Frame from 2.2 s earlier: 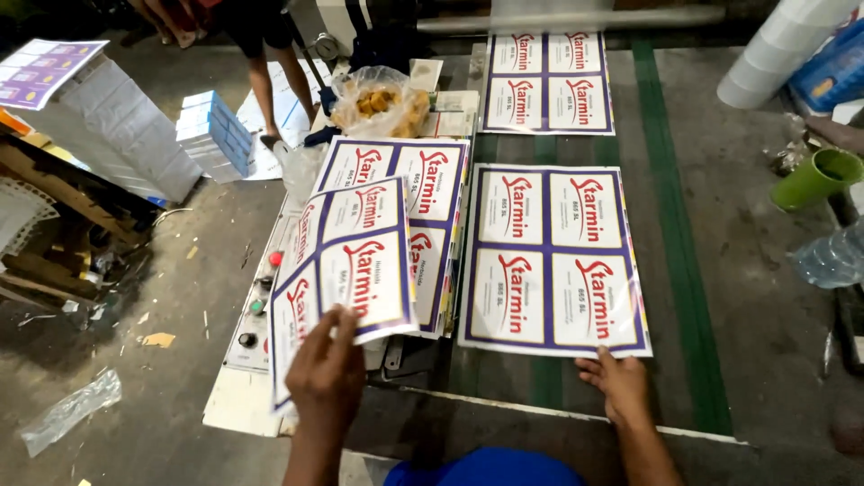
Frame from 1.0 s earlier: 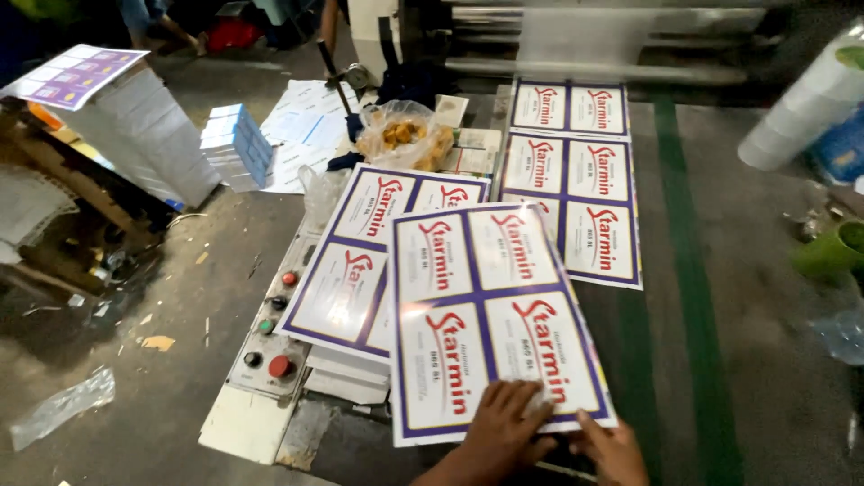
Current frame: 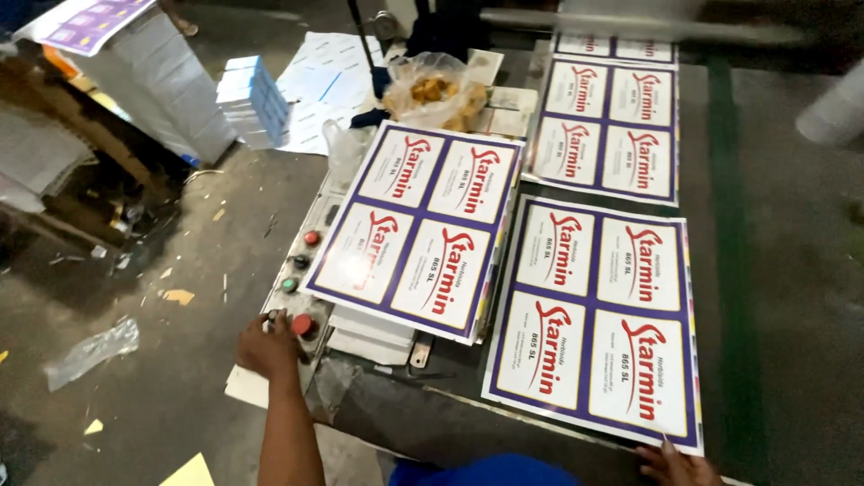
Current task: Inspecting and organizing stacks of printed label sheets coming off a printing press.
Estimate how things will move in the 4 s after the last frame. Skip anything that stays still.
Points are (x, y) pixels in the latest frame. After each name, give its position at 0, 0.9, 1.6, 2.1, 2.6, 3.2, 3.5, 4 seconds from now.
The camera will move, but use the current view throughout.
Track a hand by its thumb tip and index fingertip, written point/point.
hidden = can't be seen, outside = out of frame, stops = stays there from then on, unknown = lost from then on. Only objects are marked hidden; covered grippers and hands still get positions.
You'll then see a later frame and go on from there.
Starmin label sheet: (594, 311) (640, 234) (663, 91) stops
black control knob: (271, 324) (317, 286) stops
right hand: (666, 446)/(668, 433) (659, 338)/(650, 339) (629, 366)/(631, 355) (601, 300)/(604, 281) (540, 319)/(543, 293) (556, 388)/(552, 373) (541, 386)/(536, 370) (524, 368)/(520, 349)

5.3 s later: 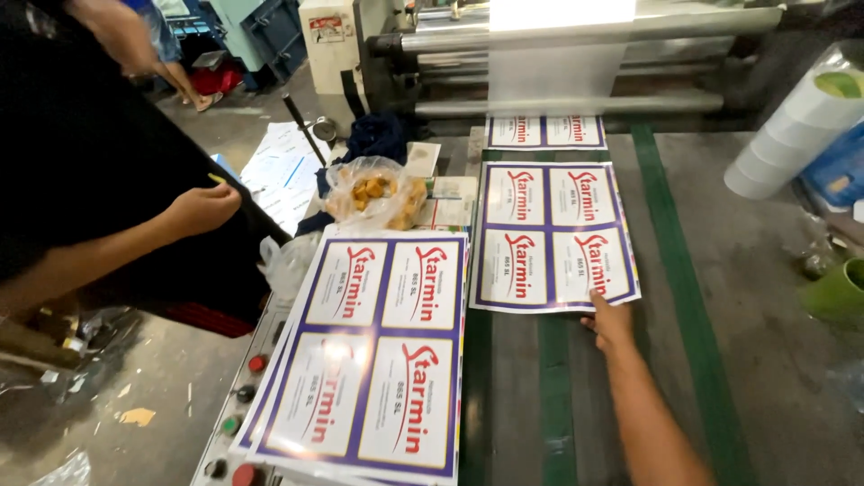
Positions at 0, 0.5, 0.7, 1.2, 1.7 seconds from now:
Starmin label sheet: (549, 232) (549, 190) (543, 164) stops
stack of Starmin label sheets: (374, 340) (374, 340) (374, 340) (374, 340) (365, 321)
black control knob: (216, 468) (221, 460) (223, 457) (227, 450) (216, 439)
right hand: (595, 292)/(595, 286) (589, 251)/(585, 253) (595, 301)/(590, 293) (598, 465)/(588, 453) (445, 414)/(464, 386)

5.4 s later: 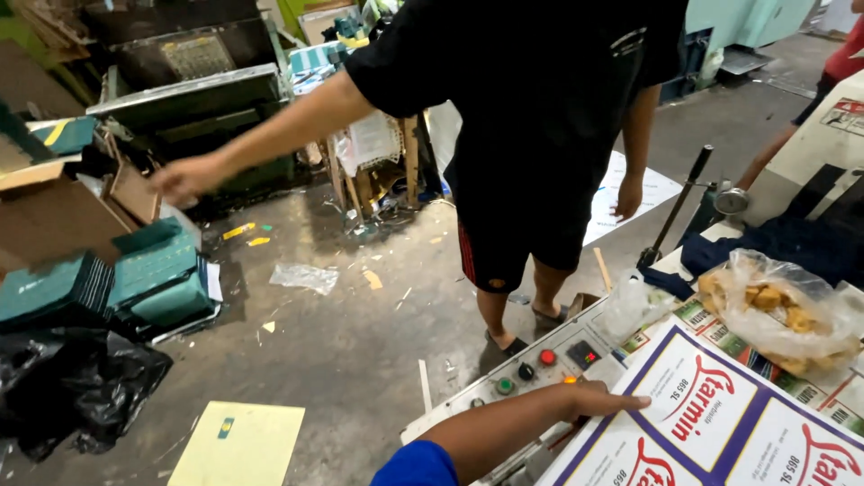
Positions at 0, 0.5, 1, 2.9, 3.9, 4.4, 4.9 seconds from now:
stack of Starmin label sheets: (715, 439) (752, 485) outside outside outside outside outside
left hand: (645, 399)/(614, 406) (672, 452)/(636, 434) (641, 467)/(651, 461) (605, 418)/(600, 350) (680, 413)/(703, 365) (689, 411)/(702, 357) (651, 408)/(651, 331)

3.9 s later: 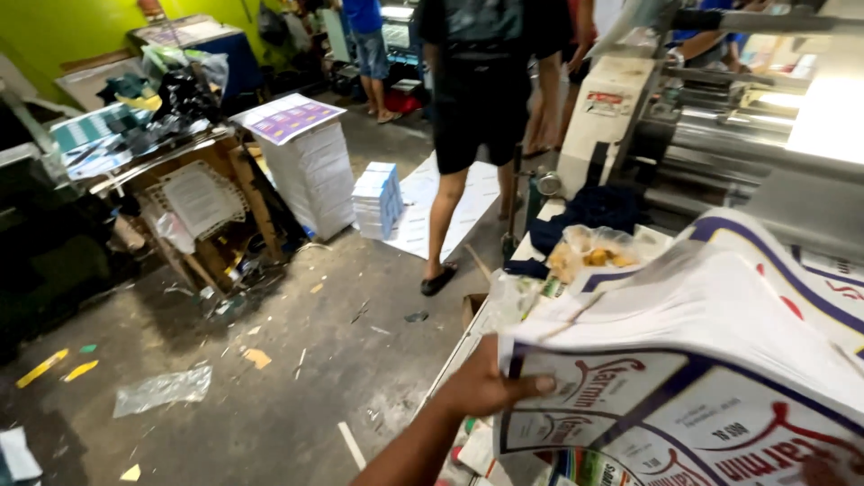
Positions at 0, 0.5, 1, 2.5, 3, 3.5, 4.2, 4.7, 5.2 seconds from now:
stack of Starmin label sheets: (689, 364) (677, 374) (703, 412) (678, 427) (668, 413) (666, 407) (651, 402) (644, 401) (646, 410)
left hand: (552, 378)/(556, 329) (557, 373)/(553, 323) (531, 383)/(514, 312) (499, 391)/(501, 375) (499, 385)/(509, 368) (510, 384)/(512, 361) (499, 378)/(504, 358) (504, 384)/(502, 361) (505, 386)/(502, 358)

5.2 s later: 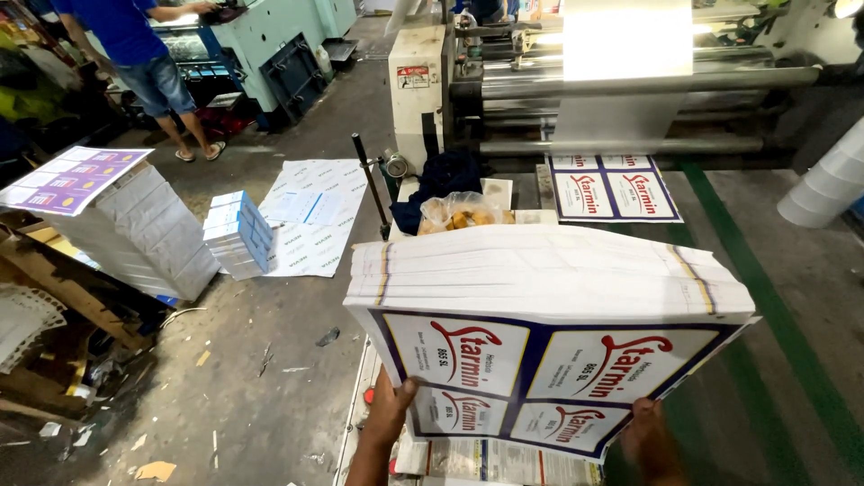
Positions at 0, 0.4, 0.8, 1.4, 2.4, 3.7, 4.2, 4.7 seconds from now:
stack of Starmin label sheets: (540, 337) (545, 329) (547, 326) (473, 365) (460, 360) (470, 351) (480, 346) (465, 351)
Starmin label sheet: hidden hidden hidden hidden hidden hidden (481, 339) (478, 358)
left hand: (414, 379)/(407, 351) (416, 384)/(411, 354) (413, 380)/(413, 356) (369, 367)/(385, 385) (391, 334)/(391, 366) (418, 364)/(397, 362) outside/(457, 431) (468, 485)/(469, 459)
right hand: (644, 394)/(629, 397) (649, 386)/(625, 384) (646, 387)/(626, 376) (595, 382)/(582, 380) (537, 361)/(537, 371) (544, 371)/(540, 367) (561, 407)/(571, 399) (582, 461)/(619, 430)

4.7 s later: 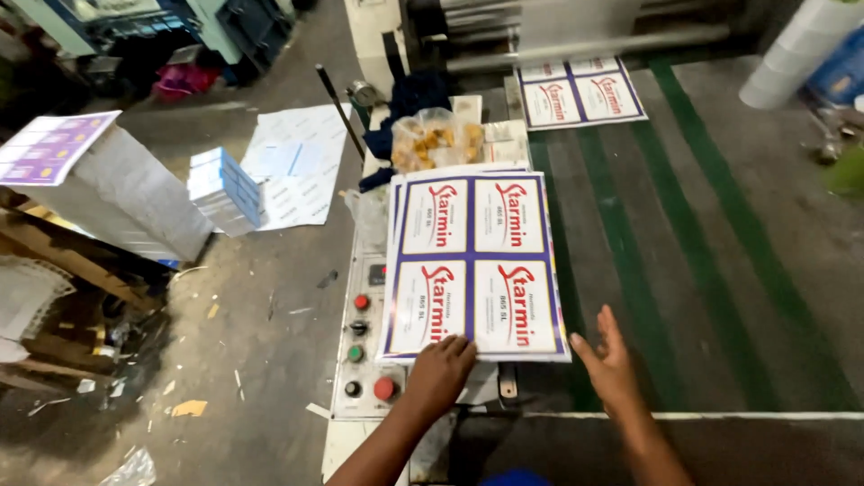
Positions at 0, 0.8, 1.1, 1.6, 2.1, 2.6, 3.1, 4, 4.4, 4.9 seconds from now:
Starmin label sheet: (471, 259) (635, 260) (662, 230) (666, 173) (693, 134) (749, 79) stops
Starmin label sheet: hidden (462, 249) (462, 249) (462, 249) (462, 249) (462, 249) (467, 262) (567, 276) (627, 292) (620, 272)
black control knob: (352, 389) (341, 384) (337, 382) (333, 388) (327, 395) (377, 365) (377, 365) (377, 365) (339, 381) (336, 381)
left hand: (473, 368)/(471, 347) (379, 348)/(370, 339) (342, 371)/(327, 384) (338, 385)/(324, 386) (335, 386)/(315, 391) (421, 348)/(399, 335) (496, 364)/(495, 346) (452, 335)/(444, 320) (346, 376)/(329, 386) (343, 374)/(332, 380)
right hand: (573, 339)/(606, 311) (679, 338)/(682, 338) (689, 311)/(685, 310) (644, 280)/(636, 279) (635, 259)/(628, 261) (633, 258)/(624, 266) (632, 348)/(620, 348) (661, 360)/(655, 357) (718, 386)/(711, 378) (695, 364)/(686, 363)

